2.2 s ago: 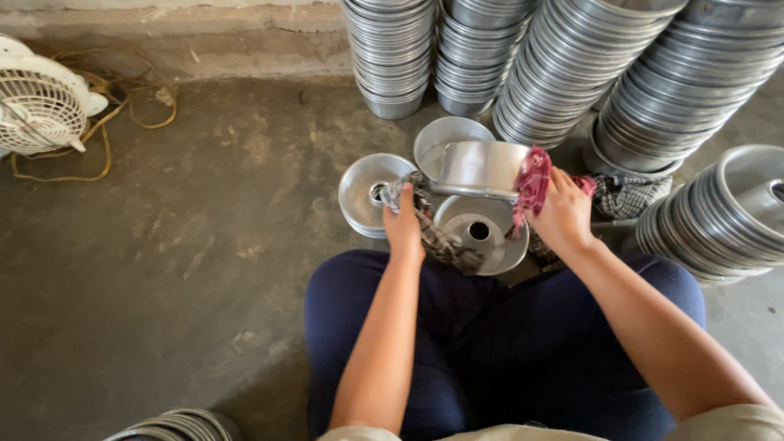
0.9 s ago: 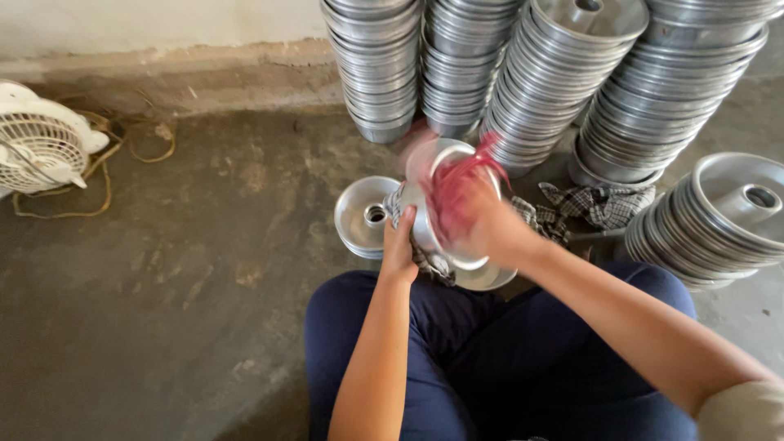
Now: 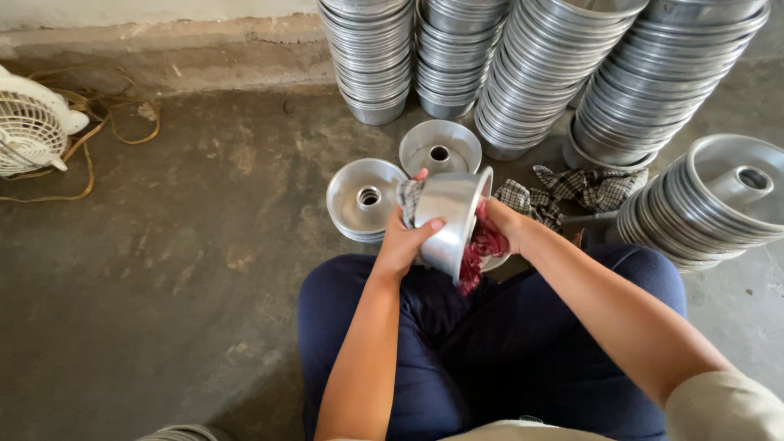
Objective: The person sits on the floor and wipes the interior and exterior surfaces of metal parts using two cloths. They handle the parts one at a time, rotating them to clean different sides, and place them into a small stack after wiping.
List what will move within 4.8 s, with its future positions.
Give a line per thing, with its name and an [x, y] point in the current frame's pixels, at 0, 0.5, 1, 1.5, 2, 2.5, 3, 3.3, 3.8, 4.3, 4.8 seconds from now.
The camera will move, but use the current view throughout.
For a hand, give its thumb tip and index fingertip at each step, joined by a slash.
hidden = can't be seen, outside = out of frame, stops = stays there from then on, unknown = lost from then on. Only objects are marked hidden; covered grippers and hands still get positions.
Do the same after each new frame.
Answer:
aluminum tube cake pan: [452, 223] [440, 210] [446, 210] [440, 195] [445, 202] [444, 214] [449, 221] [456, 223] [455, 216] [458, 217] [451, 208]
red checked cloth: [481, 247] [471, 218] [478, 215] [471, 206] [471, 211] [485, 196] [486, 197] [436, 253] [449, 234] [460, 230] [461, 227]
left hand: [441, 223]/[423, 175] [437, 213]/[416, 181] [437, 213]/[421, 174] [430, 211]/[409, 174] [432, 212]/[413, 175] [435, 211]/[415, 179] [435, 214]/[414, 182] [407, 200]/[406, 178] [415, 203]/[404, 176] [425, 206]/[412, 180] [427, 209]/[403, 174]
right hand: [454, 202]/[438, 211] [473, 184]/[449, 192] [450, 216]/[451, 205] [446, 212]/[444, 195] [448, 212]/[447, 206] [445, 210]/[443, 197] [455, 203]/[444, 204] [426, 289]/[429, 255] [426, 266]/[425, 233] [433, 260]/[433, 224] [435, 258]/[434, 221]

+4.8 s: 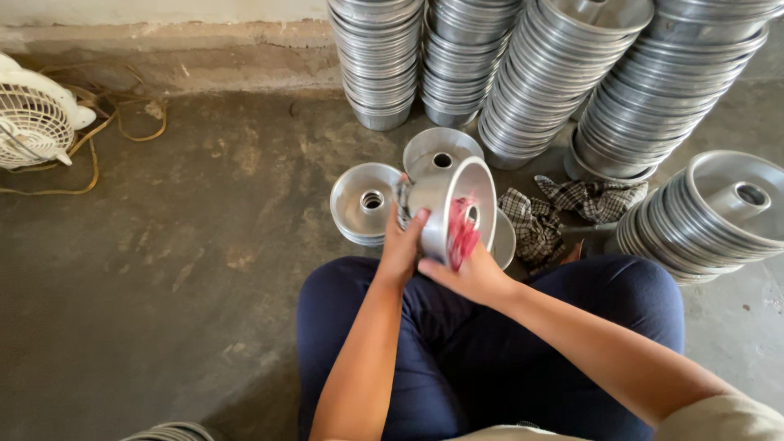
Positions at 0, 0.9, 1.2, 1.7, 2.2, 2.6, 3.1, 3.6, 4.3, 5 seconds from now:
aluminum tube cake pan: [452, 212] [469, 203] [615, 147] [771, 187] [711, 200] stops
aluminum tube cake pan: [370, 200] [370, 200] [370, 200] [370, 200] [370, 200] [370, 200] [365, 210] [365, 207] [402, 175] [459, 185]
red checked cloth: [461, 232] [534, 226] [618, 225] [700, 241] [533, 195] [411, 189] [410, 193] [407, 193] [459, 163] [511, 186]
black and white checked cloth: [403, 200] [429, 265] [431, 238] [422, 234] [332, 202] [303, 207] [314, 213] [316, 207] [328, 180] [348, 200]
left hand: [428, 213]/[406, 178] [399, 198]/[416, 190] [404, 202]/[416, 191] [396, 198]/[409, 188] [345, 191]/[311, 183] [331, 215]/[288, 196] [331, 216]/[308, 203] [329, 216]/[303, 196] [357, 178]/[310, 171] [340, 189]/[331, 178]
right hand: [434, 261]/[435, 225] [511, 219]/[505, 214] [637, 197]/[640, 192] [751, 217]/[732, 214] [517, 182]/[520, 181] [395, 207]/[418, 205] [400, 209]/[420, 202] [401, 210]/[420, 201] [447, 182]/[458, 167] [503, 197]/[509, 180]

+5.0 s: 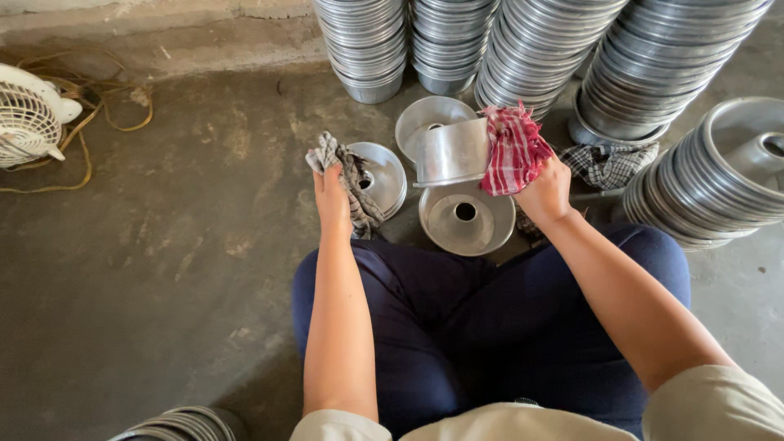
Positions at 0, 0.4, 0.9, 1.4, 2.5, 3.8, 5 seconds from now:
aluminum tube cake pan: [456, 153] [468, 139] [431, 164] [446, 190] [422, 172] [439, 187] [454, 191]
red checked cloth: [512, 151] [530, 133] [494, 161] [448, 231] [458, 183] [461, 191] [467, 201]
black and white checked cloth: [344, 178] [340, 167] [401, 219] [395, 179] [371, 181] [390, 187] [401, 185]
left hand: [334, 166]/[325, 156] [297, 178]/[320, 148] [372, 171]/[398, 164] [418, 189]/[410, 154] [413, 190]/[379, 153] [415, 190]/[402, 161] [422, 190]/[412, 170]
right hand: [504, 163]/[510, 145] [510, 152]/[530, 134] [482, 173]/[496, 163] [444, 198]/[429, 188] [440, 161]/[431, 178] [424, 211]/[424, 202] [440, 210]/[439, 199]

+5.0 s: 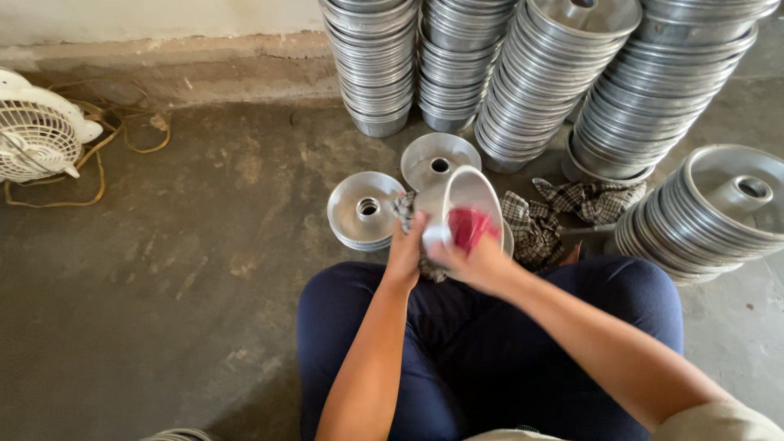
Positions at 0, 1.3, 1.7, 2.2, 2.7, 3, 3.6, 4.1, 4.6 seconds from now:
aluminum tube cake pan: [457, 218] [448, 215] [450, 213] [468, 216] [441, 200] [453, 211] [466, 228] [430, 205] [443, 211]
red checked cloth: [469, 228] [479, 228] [480, 220] [552, 181] [467, 253] [479, 183] [500, 164] [470, 228] [503, 204]
black and white checked cloth: [405, 211] [401, 205] [404, 208] [431, 267] [397, 217] [437, 226] [405, 221] [395, 222] [405, 221]
left hand: [426, 216]/[416, 197] [432, 220]/[410, 179] [436, 215]/[411, 183] [403, 203]/[425, 198] [410, 211]/[421, 199] [450, 231]/[441, 212] [425, 218]/[426, 205] [413, 211]/[412, 208] [434, 213]/[424, 204]
right hand: [444, 235]/[442, 225] [446, 230]/[434, 220] [446, 256]/[444, 208] [529, 186]/[516, 185] [450, 243]/[455, 221] [450, 198]/[453, 179] [500, 170]/[486, 174] [464, 225]/[458, 221] [470, 198]/[475, 201]

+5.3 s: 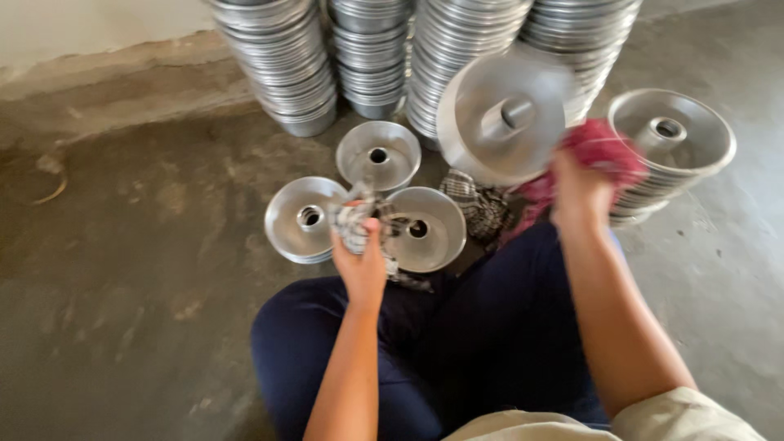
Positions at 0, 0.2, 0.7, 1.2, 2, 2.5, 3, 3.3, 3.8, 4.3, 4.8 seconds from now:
aluminum tube cake pan: [505, 119] [696, 78] [654, 130] stops
aluminum tube cake pan: [307, 217] [307, 217] [307, 217] [307, 217] [304, 210] [348, 170] [398, 190] [396, 188] [422, 173] [419, 158] [401, 177]
red checked cloth: [593, 159] [719, 176] [666, 189] [376, 181] [352, 179] [411, 143] [455, 192] [452, 191] [488, 174] [481, 185] [466, 191]
black and white checked cloth: [363, 227] [372, 220] [358, 222] [241, 239] [265, 215] [264, 206] [321, 224] [315, 218] [345, 204] [336, 200] [315, 215]
left hand: [375, 216]/[362, 204] [372, 215]/[359, 203] [355, 212]/[342, 198] [261, 236]/[228, 239] [276, 227]/[256, 218] [276, 192]/[263, 200] [290, 207]/[312, 199] [307, 208]/[311, 200] [293, 203]/[328, 192] [294, 220]/[331, 197] [304, 212]/[322, 190]
right hand: [562, 149]/[569, 146] [689, 140]/[698, 132] [666, 157]/[659, 156] [351, 191]/[365, 187] [342, 194]/[358, 188] [387, 162]/[398, 152] [427, 207]/[436, 180] [432, 201]/[434, 180] [458, 178]/[466, 164] [456, 192]/[451, 182] [446, 200]/[443, 188]

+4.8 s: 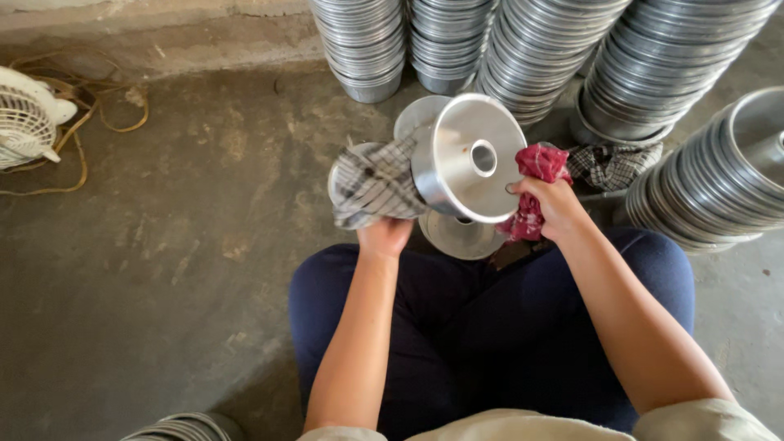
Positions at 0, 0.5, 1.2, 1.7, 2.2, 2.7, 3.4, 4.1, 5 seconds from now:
aluminum tube cake pan: [472, 158] [447, 168] [452, 200] [429, 176] [451, 180] [450, 186] [451, 181] [440, 181] [444, 183]
red checked cloth: [537, 183] [552, 168] [507, 191] [492, 189] [467, 194] [457, 208] [460, 202] [479, 173] [487, 158]
black and white checked cloth: [379, 183] [389, 191] [439, 214] [422, 197] [403, 198] [393, 195] [390, 187] [412, 197] [425, 195]
left hand: [369, 178]/[389, 160] [390, 191]/[394, 191] [441, 231]/[425, 156] [426, 217]/[394, 149] [414, 199]/[404, 160] [396, 189]/[395, 164] [402, 188]/[406, 169] [417, 197]/[402, 168] [426, 197]/[400, 161]
right hand: [514, 189]/[512, 176] [496, 191]/[506, 180] [463, 180]/[452, 173] [472, 199]/[459, 194] [430, 221]/[418, 201] [419, 236]/[416, 224] [423, 218]/[435, 204] [433, 186]/[429, 187] [443, 179]/[440, 185]

